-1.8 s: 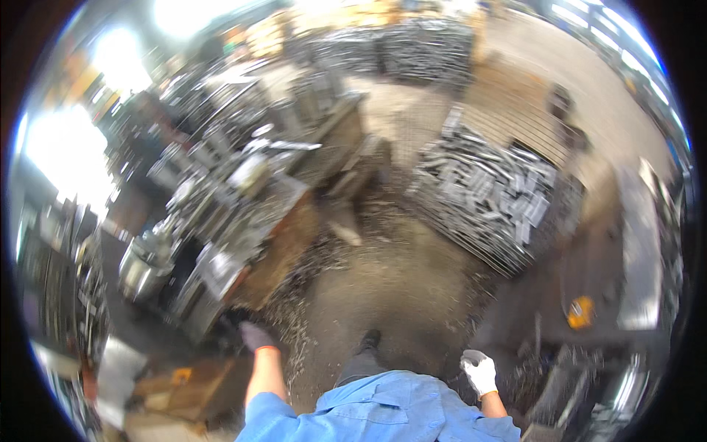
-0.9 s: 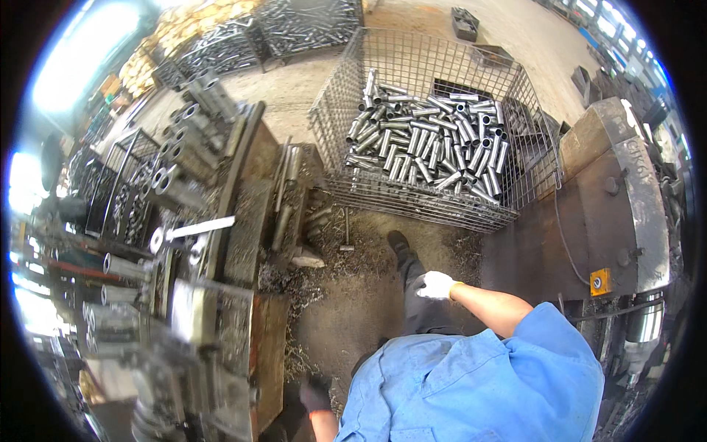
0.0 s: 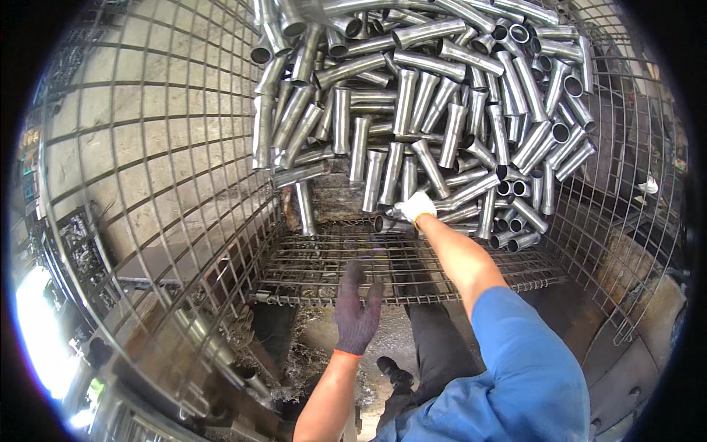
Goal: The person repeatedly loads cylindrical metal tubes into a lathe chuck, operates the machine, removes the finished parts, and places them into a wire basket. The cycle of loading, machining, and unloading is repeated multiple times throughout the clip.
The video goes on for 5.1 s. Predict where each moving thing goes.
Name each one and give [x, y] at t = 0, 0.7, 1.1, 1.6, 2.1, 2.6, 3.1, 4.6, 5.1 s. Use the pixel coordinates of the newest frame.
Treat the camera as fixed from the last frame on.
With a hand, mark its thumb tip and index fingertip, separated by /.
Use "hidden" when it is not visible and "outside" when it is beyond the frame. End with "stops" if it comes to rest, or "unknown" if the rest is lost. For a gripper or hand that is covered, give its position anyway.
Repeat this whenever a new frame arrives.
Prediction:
flared steel tube: [400, 210] [368, 351] [376, 412] outside outside outside stops
flared steel tube: [430, 169] [426, 183] [362, 404] outside outside stops
steel plug gauge: outside outside outside outside outside outside [211, 438] outside outside
left hand: [382, 289]/[350, 263] [369, 377]/[370, 354] [382, 409]/[383, 404] outside outside outside outside outside outside
right hand: [392, 207]/[411, 204] [422, 199]/[427, 200] [393, 417]/[375, 403] outside outside outside outside/[203, 435] outside outside/[205, 440]

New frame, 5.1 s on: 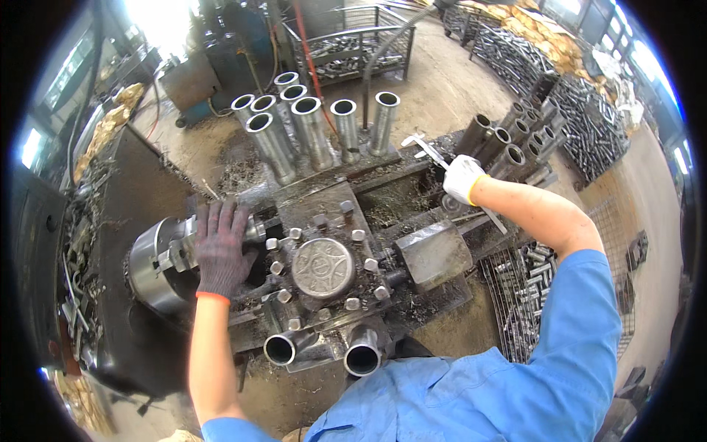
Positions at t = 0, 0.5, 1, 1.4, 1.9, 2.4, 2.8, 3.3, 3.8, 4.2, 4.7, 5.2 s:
machined steel tube: [250, 230] [235, 232] [243, 229] [250, 228] [263, 214] [255, 223] [273, 180] [298, 374] [411, 362] [309, 401] [262, 380] [220, 346]
curved metal half sleeve: hidden hidden hidden hidden hidden hidden [284, 165] [299, 363] [301, 366] [294, 373] [274, 376] [194, 377]
left hand: [243, 249]/[230, 209] [189, 276]/[152, 252] [189, 276]/[152, 252] [190, 275]/[151, 251] [197, 262]/[152, 242] [190, 271]/[150, 252] [190, 270]/[149, 250] [279, 359]/[280, 349] [318, 382]/[297, 357] [305, 406]/[283, 378] [217, 367]/[242, 352] [198, 286]/[162, 251]
right hand: [459, 186]/[460, 182] [267, 245]/[260, 221] [265, 241]/[255, 222] [280, 234]/[272, 220] [286, 211]/[283, 208] [288, 230]/[278, 205] [320, 195]/[313, 152] [329, 395]/[339, 379] [400, 383]/[379, 336] [374, 349]/[375, 322] [303, 370]/[304, 349] [270, 358]/[230, 298]

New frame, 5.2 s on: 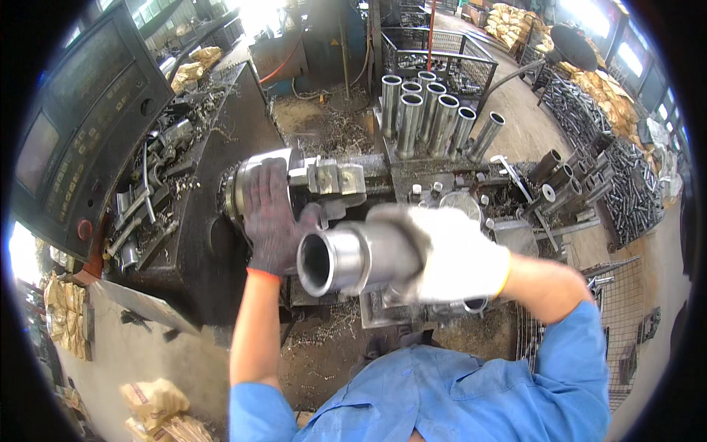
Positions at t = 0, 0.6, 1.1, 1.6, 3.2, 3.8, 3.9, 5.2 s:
flared steel tube: [473, 303] [473, 303] [473, 303] [473, 303] [446, 319] outside outside hidden
machined steel tube: [365, 256] [366, 188] [361, 182] [367, 177] [366, 189] hidden hidden hidden
left hand: [319, 212]/[290, 170] [298, 202]/[282, 161] [249, 340]/[262, 331] [227, 351]/[239, 355] [384, 406]/[373, 397] outside outside unknown
right hand: [404, 280]/[385, 216] [393, 205]/[386, 182] [372, 199]/[368, 180] [376, 186]/[366, 150] [431, 320]/[433, 305] outside outside outside

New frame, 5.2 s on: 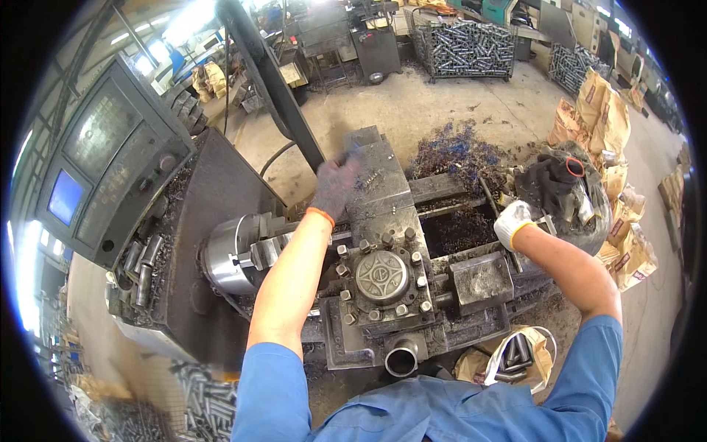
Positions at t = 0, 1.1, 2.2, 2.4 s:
steel plug gauge: [503, 233] [357, 236] [497, 231] hidden
left hand: [358, 164]/[352, 159] [325, 245]/[318, 233] [326, 249]/[326, 218] [283, 344]/[277, 340]
right hand: [510, 239]/[510, 228] [380, 237]/[381, 231] [511, 225]/[511, 219] [510, 238]/[509, 236]

